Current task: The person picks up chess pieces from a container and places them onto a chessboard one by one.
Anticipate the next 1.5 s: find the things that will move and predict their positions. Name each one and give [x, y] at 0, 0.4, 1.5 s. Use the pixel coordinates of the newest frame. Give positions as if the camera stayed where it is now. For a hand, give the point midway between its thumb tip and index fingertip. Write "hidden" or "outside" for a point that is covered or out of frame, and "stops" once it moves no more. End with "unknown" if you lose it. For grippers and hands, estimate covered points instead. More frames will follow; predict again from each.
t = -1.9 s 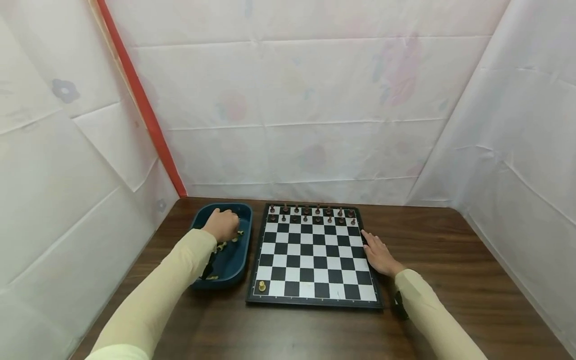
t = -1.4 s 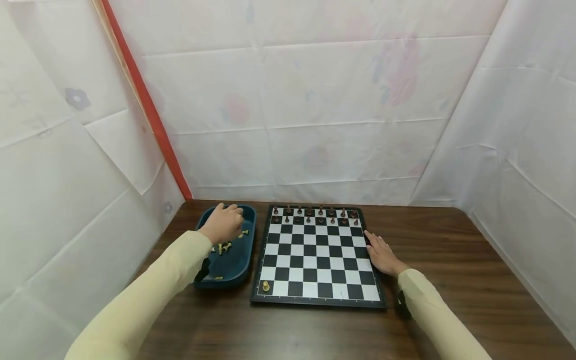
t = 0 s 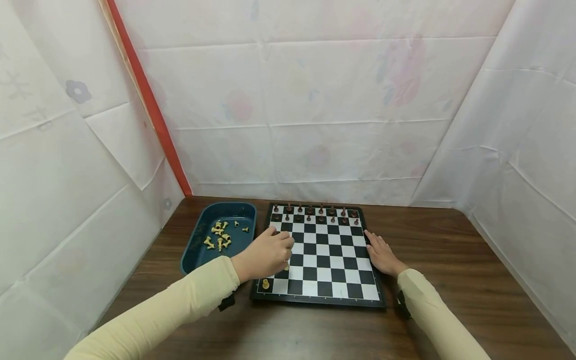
gold chess bishop: [286, 268] [294, 276] [296, 286]
left hand: [279, 263] [286, 272] [287, 281]

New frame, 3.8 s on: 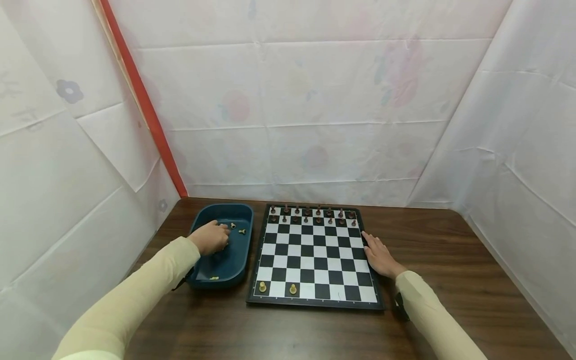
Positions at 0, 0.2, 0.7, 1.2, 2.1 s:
left hand: [213, 248] [212, 248] [212, 247] [207, 246] [233, 240]

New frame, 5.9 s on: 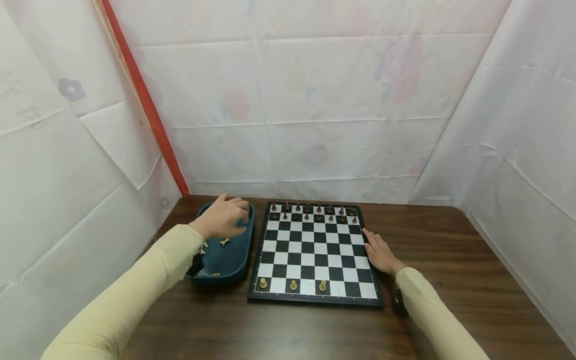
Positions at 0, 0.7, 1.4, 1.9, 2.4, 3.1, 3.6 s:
gold chess rook: [225, 242] [225, 242] hidden hidden [228, 235] [249, 227] [276, 236]
left hand: [238, 230] [217, 238] [219, 238] [217, 239] [216, 234] [241, 225] [270, 234]

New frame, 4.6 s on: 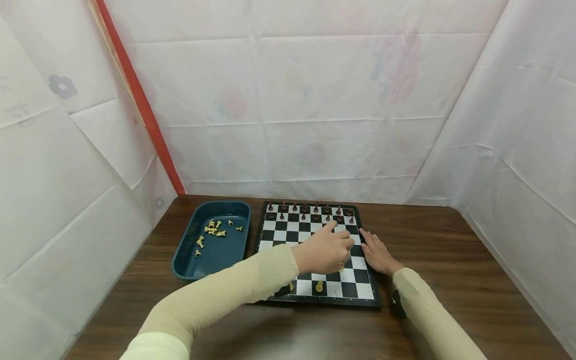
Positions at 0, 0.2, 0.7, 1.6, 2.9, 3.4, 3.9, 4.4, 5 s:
gold chess rook: [341, 268] [352, 274] hidden hidden [364, 290] stops
left hand: [337, 264] [347, 271] [359, 280] [364, 285] [239, 219] [215, 228] [211, 233] stops

